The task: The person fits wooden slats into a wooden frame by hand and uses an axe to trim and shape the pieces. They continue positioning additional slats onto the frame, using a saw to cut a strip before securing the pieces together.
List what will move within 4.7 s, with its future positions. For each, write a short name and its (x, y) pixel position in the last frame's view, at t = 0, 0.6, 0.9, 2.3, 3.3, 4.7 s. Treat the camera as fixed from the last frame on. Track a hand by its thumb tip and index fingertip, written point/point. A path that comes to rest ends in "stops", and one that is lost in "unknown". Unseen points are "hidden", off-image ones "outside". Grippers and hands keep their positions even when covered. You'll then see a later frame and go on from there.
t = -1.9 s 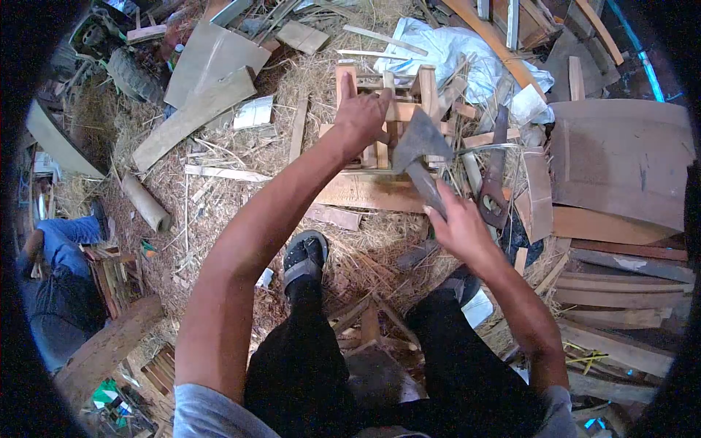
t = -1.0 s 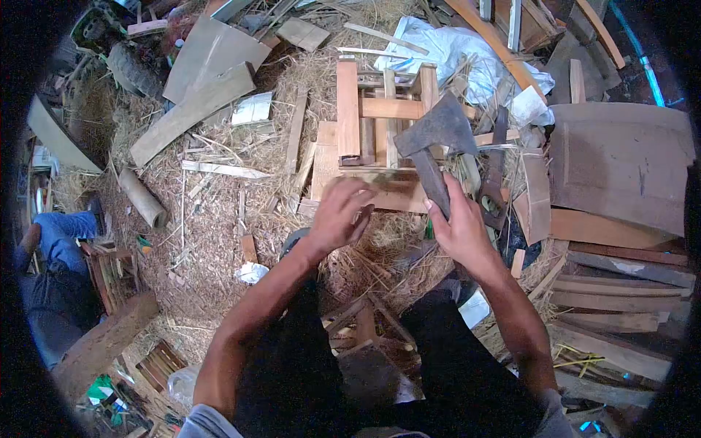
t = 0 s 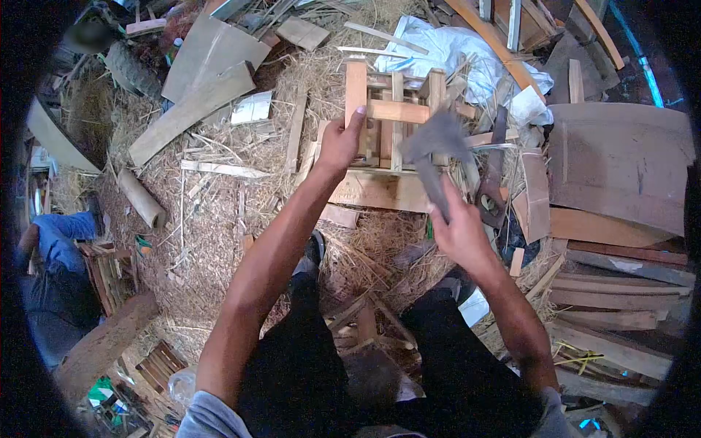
small wooden stool frame: (393, 117) (399, 121) (400, 123) (396, 121) (397, 113) (372, 154)
axe with dark handle: (434, 157) (424, 169) (424, 170) (434, 152) (415, 226) (336, 92)
left hand: (362, 107)/(369, 123) (363, 110)/(370, 124) (363, 110)/(369, 123) (365, 111)/(369, 120) (369, 157)/(359, 133) (347, 130)/(325, 118)
right hand: (434, 208)/(443, 175) (436, 220)/(442, 190) (435, 217)/(441, 182) (436, 209)/(444, 166) (420, 255)/(429, 235) (383, 153)/(380, 115)

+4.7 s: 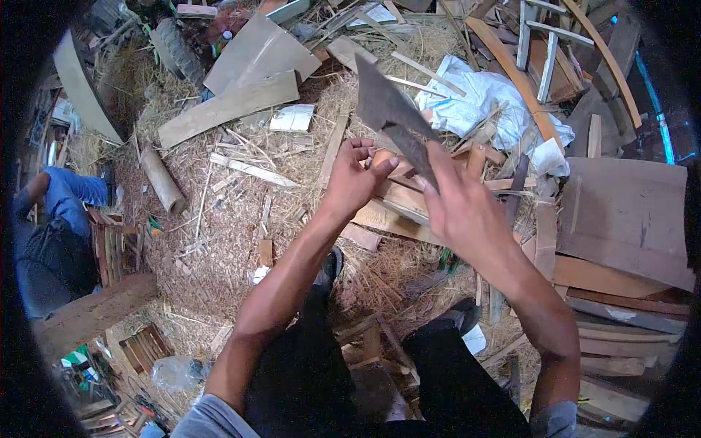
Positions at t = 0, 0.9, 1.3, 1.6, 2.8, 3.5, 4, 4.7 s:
small wooden stool frame: (416, 186) (423, 154) (471, 175) (442, 170) (432, 166) (428, 160) (434, 159) (428, 161)
axe with dark handle: (400, 126) (490, 236) (494, 251) (491, 249) (501, 235) (481, 217) (487, 237) (493, 211)
left hand: (395, 160)/(373, 144) (392, 218)/(394, 203) (470, 185)/(469, 179) (442, 188)/(440, 185) (436, 185)/(440, 183) (440, 188)/(441, 184) (454, 200)/(463, 183) (436, 182)/(422, 138)
right hand: (432, 188)/(434, 154) (467, 273)/(485, 254) (478, 280)/(494, 265) (480, 279)/(495, 266) (484, 244)/(486, 242) (476, 250)/(487, 232) (475, 267)/(488, 253) (491, 254)/(502, 231)

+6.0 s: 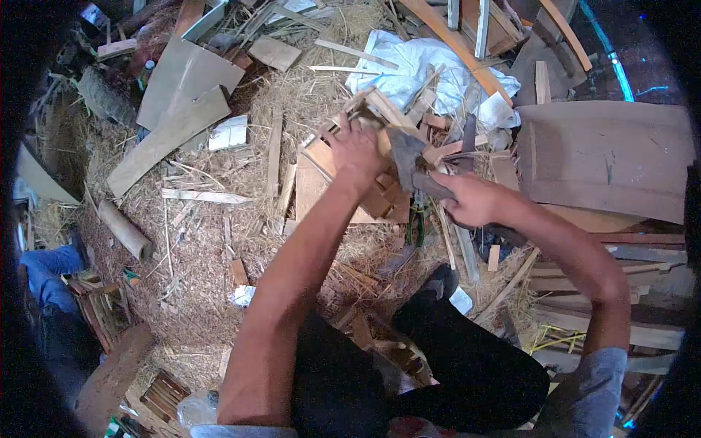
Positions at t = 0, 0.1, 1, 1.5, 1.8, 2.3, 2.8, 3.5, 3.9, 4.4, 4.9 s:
small wooden stool frame: (361, 151) (363, 151) (380, 149) (384, 150) (382, 149) (384, 149) (392, 149) (429, 134) (379, 147) (383, 151) (383, 164)
axe with dark handle: (418, 170) (422, 151) (425, 206) (414, 199) (407, 200) (400, 205) (430, 212) (486, 216) (451, 207) (414, 215) (409, 107)
left hand: (370, 145)/(366, 124) (372, 148)/(365, 126) (390, 168)/(368, 129) (392, 168)/(370, 129) (391, 167)/(369, 127) (393, 169)/(369, 129) (391, 159)/(374, 129) (372, 134)/(368, 140) (348, 157)/(350, 160) (351, 159)/(357, 153) (284, 132)/(288, 123)
right hand: (450, 194)/(435, 171) (450, 192)/(436, 168) (435, 236)/(447, 215) (432, 233)/(440, 210) (431, 231)/(438, 212) (429, 237)/(434, 211) (441, 243)/(448, 230) (487, 253)/(496, 229) (464, 253)/(473, 223) (454, 261)/(458, 228) (437, 181)/(442, 137)

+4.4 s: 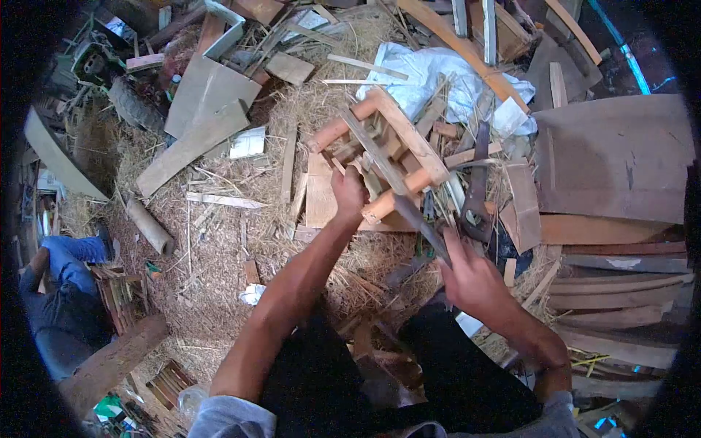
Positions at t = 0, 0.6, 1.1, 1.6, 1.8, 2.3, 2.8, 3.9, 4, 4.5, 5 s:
small wooden stool frame: (377, 157) (358, 164) (357, 163) (383, 158) (389, 153) (407, 84) hidden hidden hidden hidden hidden
axe with dark handle: (422, 224) (404, 113) (362, 92) (488, 127) (486, 178) (512, 184) (492, 250) stops
left hand: (353, 167)/(360, 160) (283, 140)/(290, 132) (317, 131)/(323, 150) (344, 129)/(337, 150) (342, 106)/(344, 130) (257, 13)/(285, 44) unknown
right hand: (444, 267)/(450, 233) (411, 179)/(416, 135) (370, 155)/(366, 111) (468, 175)/(478, 159) (474, 212)/(481, 206) (525, 176)/(528, 165) unknown

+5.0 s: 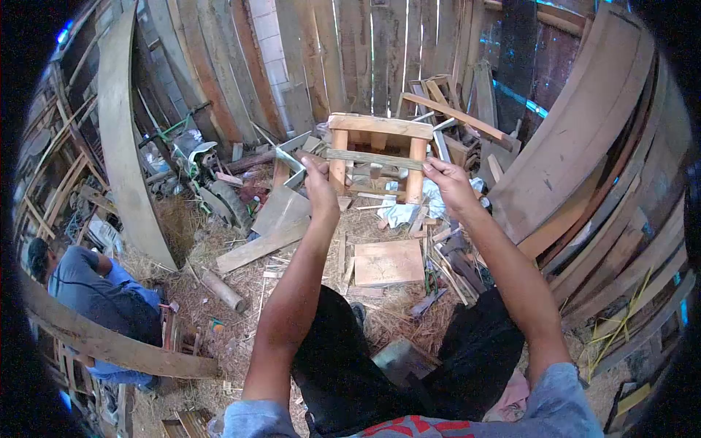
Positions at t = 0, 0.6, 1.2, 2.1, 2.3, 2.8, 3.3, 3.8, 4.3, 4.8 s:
small wooden stool frame: (378, 159) (376, 157) (377, 161) (385, 165) (390, 170) (394, 166) (396, 184) (391, 243) (400, 239) (400, 239)
left hand: (303, 158)/(340, 163) (303, 154)/(337, 166) (308, 157)/(338, 165) (326, 152)/(350, 162) (354, 154)/(365, 168) (365, 154)/(366, 159) (371, 171)/(374, 169) (376, 251)/(373, 249) (395, 212)/(386, 211) (485, 263)/(482, 261)
right hand: (425, 165)/(418, 158) (423, 169)/(416, 160) (437, 158)/(422, 156) (409, 179)/(428, 165) (418, 175)/(428, 163) (424, 171)/(428, 164) (416, 181)/(426, 180) (405, 245)/(410, 246) (447, 233)/(454, 230) (497, 269)/(500, 269)

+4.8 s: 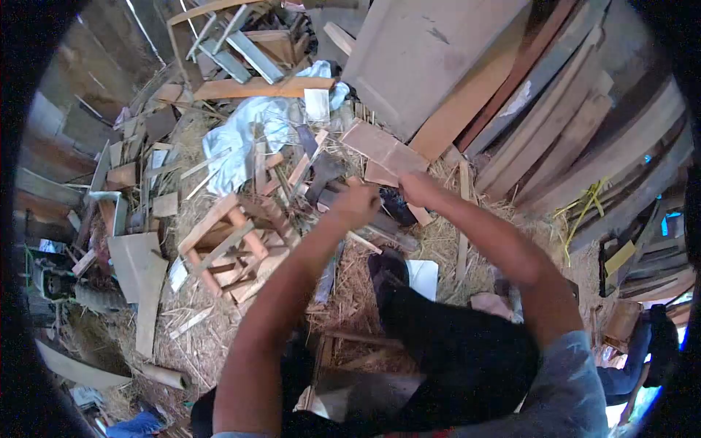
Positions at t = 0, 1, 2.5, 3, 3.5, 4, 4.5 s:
axe with dark handle: (329, 186) (329, 186) (328, 189) (330, 192) (330, 193) (330, 193) (326, 202)
left hand: (378, 204)/(373, 200) (374, 185)/(373, 177) (236, 229)/(233, 225) (238, 228)/(236, 226) (242, 226)/(240, 220) (245, 228)/(241, 222) (246, 231)/(240, 221)
right hand: (401, 193)/(406, 190) (397, 183)/(393, 180) (343, 210)/(348, 194) (345, 212)/(349, 194) (345, 213)/(349, 194) (345, 213)/(349, 194) (335, 230)/(343, 213)

